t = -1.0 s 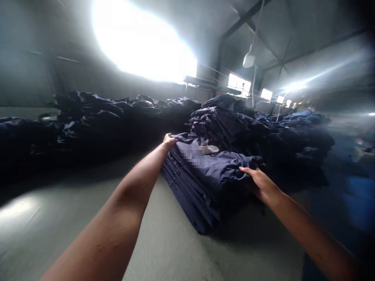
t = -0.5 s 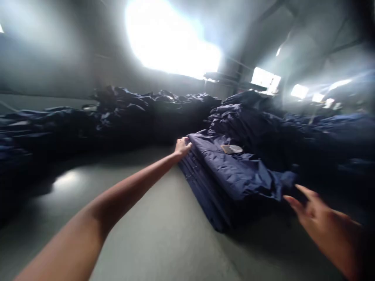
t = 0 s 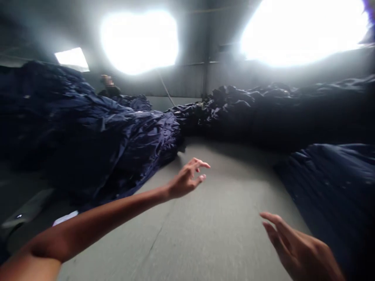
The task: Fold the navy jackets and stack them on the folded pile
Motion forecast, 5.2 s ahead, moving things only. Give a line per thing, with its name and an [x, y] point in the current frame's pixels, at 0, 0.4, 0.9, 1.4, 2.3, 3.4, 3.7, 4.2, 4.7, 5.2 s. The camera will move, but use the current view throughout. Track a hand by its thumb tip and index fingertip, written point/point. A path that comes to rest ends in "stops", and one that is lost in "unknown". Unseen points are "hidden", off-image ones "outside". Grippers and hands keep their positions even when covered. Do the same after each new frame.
navy jacket: [126, 137] [126, 137] [126, 137] [126, 137] [127, 144] [224, 195] [210, 219] [207, 218] [209, 222] [208, 213]
left hand: [205, 177]/[211, 169] [118, 153]/[121, 148] [108, 165]/[106, 161] [93, 180]/[98, 177] [91, 185]/[92, 158] unknown

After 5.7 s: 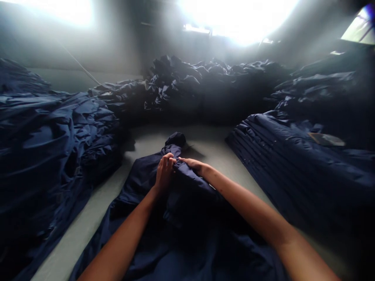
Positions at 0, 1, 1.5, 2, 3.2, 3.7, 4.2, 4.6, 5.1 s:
navy jacket: [185, 219] [183, 205] [179, 195] [182, 192] [182, 196] [186, 190] [183, 194] [181, 202] [180, 233]
left hand: [174, 168]/[177, 159] [163, 155]/[163, 151] [169, 145]/[161, 143] [170, 129]/[168, 129] unknown
right hand: [178, 158]/[176, 165] [195, 152]/[194, 146] [191, 157]/[189, 153] [191, 158]/[189, 153] [197, 148]/[197, 141] unknown

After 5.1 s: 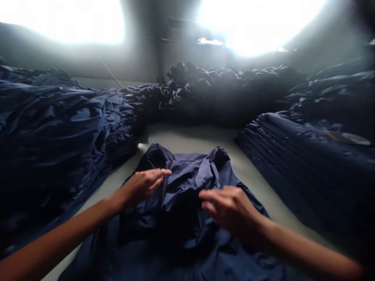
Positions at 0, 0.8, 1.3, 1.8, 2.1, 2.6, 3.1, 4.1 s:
navy jacket: [185, 211] [186, 190] [186, 204] [186, 199] [191, 171] [189, 169] [185, 164] [187, 182]
left hand: [161, 180]/[172, 176] [153, 124]/[154, 124] [134, 186]/[144, 183] unknown
right hand: [203, 205]/[198, 197] [233, 137]/[230, 132] [234, 191]/[231, 191] [213, 179]/[203, 167] [211, 157]/[206, 149] [205, 161]/[202, 157] [210, 143]/[209, 142] [210, 156]/[207, 157]

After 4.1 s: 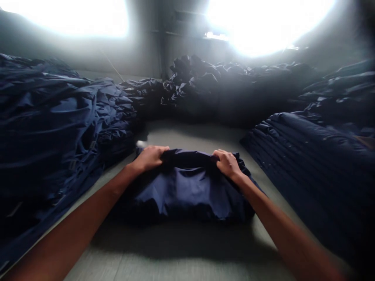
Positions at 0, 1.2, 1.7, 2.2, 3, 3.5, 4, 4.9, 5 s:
navy jacket: [187, 187] [185, 201] [182, 198] [185, 193] [185, 192] [183, 188] [190, 170] [187, 181] [186, 182]
right hand: [215, 159]/[212, 160] [209, 176]/[207, 173] [211, 186]/[214, 182] [210, 168]/[208, 167] [224, 157]/[222, 156] [215, 152]/[215, 150] [223, 152]/[222, 147] [210, 141]/[211, 140] [211, 143]/[213, 142]

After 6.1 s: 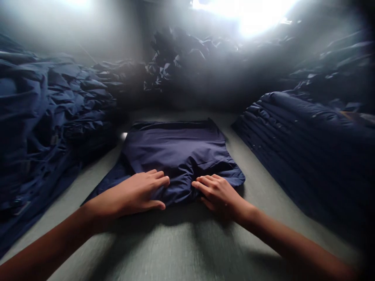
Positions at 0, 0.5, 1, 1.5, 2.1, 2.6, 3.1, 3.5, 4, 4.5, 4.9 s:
navy jacket: [176, 160] [175, 158] [177, 156] [176, 152] [179, 149] [176, 150] [175, 147] [179, 157] [172, 185] [177, 170] [179, 160]
left hand: [163, 205]/[168, 188] [154, 204]/[170, 183] [157, 173]/[165, 171] [166, 167]/[169, 167] [172, 165]/[179, 156] [168, 156]/[173, 157] [169, 141]/[171, 147] [161, 121]/[164, 137] [152, 142]/[171, 152] unknown
right hand: [201, 196]/[193, 188] [200, 187]/[198, 188] [199, 194]/[186, 194] [204, 169]/[188, 157] [194, 149]/[193, 147] [190, 160]/[187, 155] [193, 153]/[189, 155] [203, 128]/[199, 133] [224, 229]/[183, 198] [200, 156]/[198, 147] [202, 142]/[202, 137]

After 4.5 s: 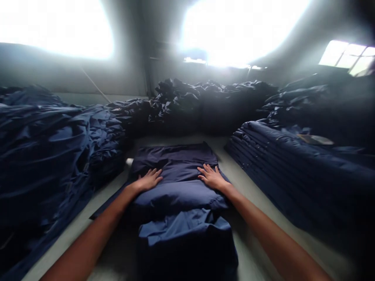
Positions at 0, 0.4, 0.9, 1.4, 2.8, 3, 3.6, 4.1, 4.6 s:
navy jacket: [179, 191] [180, 181] [179, 181] [182, 191] [178, 191] [179, 190] [181, 191] [178, 188] [173, 188]
right hand: [199, 176]/[197, 168] [200, 164]/[199, 159] [216, 220]/[208, 210] [232, 272]/[220, 253] [203, 169]/[201, 163] [203, 168]/[202, 163] [209, 165]/[207, 161] [223, 168]/[220, 166] [224, 169]/[221, 166]

